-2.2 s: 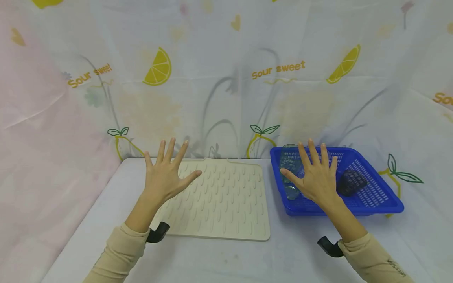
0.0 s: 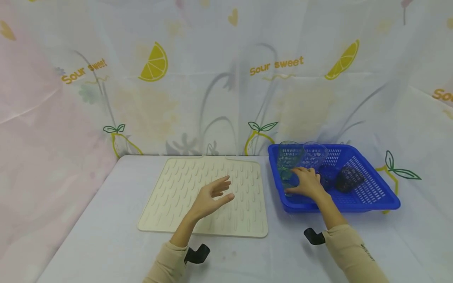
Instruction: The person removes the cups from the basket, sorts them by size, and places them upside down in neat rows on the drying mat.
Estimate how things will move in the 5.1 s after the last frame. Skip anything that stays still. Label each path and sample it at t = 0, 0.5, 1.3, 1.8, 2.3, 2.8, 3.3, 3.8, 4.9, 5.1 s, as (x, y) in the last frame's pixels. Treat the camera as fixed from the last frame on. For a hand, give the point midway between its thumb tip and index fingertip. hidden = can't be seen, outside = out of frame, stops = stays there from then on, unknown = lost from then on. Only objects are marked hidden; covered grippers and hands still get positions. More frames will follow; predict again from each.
small yellow-green glass cup: (291, 183) (292, 179) (268, 176) (250, 184) (246, 191) (246, 193) (246, 190) (245, 186) (248, 184) (249, 185)
left hand: (227, 187) (228, 189) (239, 185) (244, 186) (244, 184) (242, 185) (244, 182) (241, 180) (233, 184) (236, 190)
right hand: (285, 180) (289, 172) (263, 169) (246, 177) (243, 180) (244, 178) (236, 202) (239, 202) (254, 184) (255, 182)

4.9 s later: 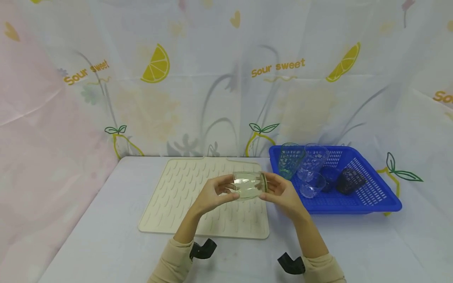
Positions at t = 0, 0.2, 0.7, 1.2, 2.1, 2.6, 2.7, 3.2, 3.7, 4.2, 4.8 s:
small yellow-green glass cup: (249, 185) (251, 186) (252, 188) (249, 187) (239, 173) (229, 173) (229, 173) (223, 166) (209, 160) (194, 164) (185, 169)
left hand: (235, 185) (237, 191) (243, 199) (244, 203) (213, 205) (163, 211) (154, 215) (147, 224) stops
right hand: (256, 186) (256, 184) (251, 180) (246, 182) (235, 168) (225, 167) (224, 167) (218, 159) (204, 154) (188, 159) (180, 164)

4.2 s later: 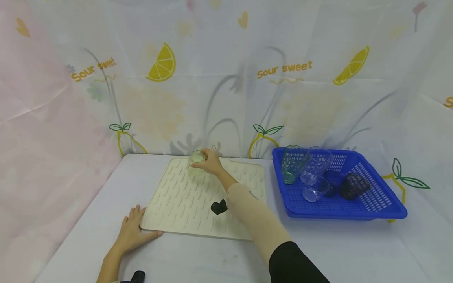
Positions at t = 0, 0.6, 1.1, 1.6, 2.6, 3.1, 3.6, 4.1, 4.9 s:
small yellow-green glass cup: (197, 164) (188, 168) stops
right hand: (191, 158) (183, 164) (183, 163) (183, 163) (202, 164) (213, 173) (234, 183) (257, 188) (287, 187)

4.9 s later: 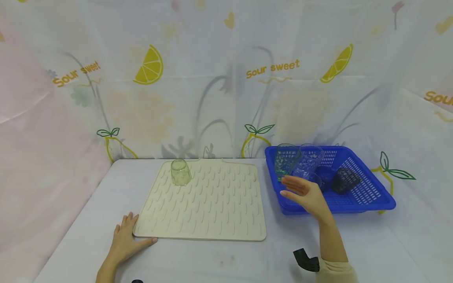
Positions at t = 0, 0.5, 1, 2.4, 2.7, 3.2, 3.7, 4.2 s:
small clear glass cup: (307, 186) (307, 186) (307, 186) (304, 184) (302, 184) (299, 184) (300, 185) (298, 180)
right hand: (281, 185) (294, 183) (307, 180) (302, 179) (300, 178) (297, 182) (296, 182) (298, 176)

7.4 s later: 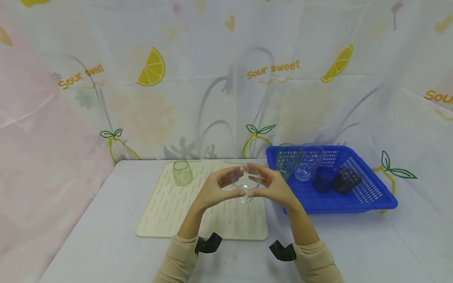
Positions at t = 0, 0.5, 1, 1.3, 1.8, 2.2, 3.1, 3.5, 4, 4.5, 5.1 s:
small clear glass cup: (246, 182) (242, 184) (242, 181) (241, 179) (247, 178) (246, 181) (241, 181) (232, 178) (226, 179) (222, 176) (214, 172)
left hand: (239, 181) (240, 180) (238, 175) (235, 175) (232, 180) (237, 188) (222, 191) (198, 206) (157, 221) (141, 229) (138, 232)
right hand: (243, 179) (242, 178) (234, 195) (237, 191) (252, 179) (253, 174) (240, 176) (229, 174) (222, 174) (218, 171) (210, 166)

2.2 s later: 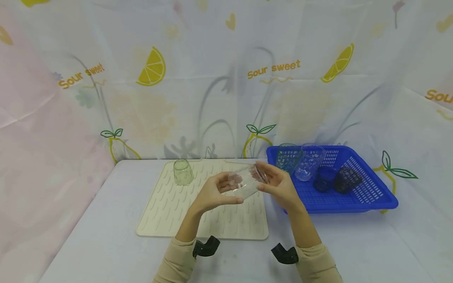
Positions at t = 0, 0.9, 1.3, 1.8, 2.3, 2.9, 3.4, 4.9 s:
small clear glass cup: (246, 181) (241, 180) (232, 178) (227, 179) (222, 176) (214, 171) (211, 171) (209, 172)
left hand: (237, 188) (222, 190) (198, 205) (158, 221) (141, 228) (138, 232) stops
right hand: (254, 174) (240, 175) (230, 174) (222, 174) (218, 171) (210, 166) (206, 165) (207, 172)

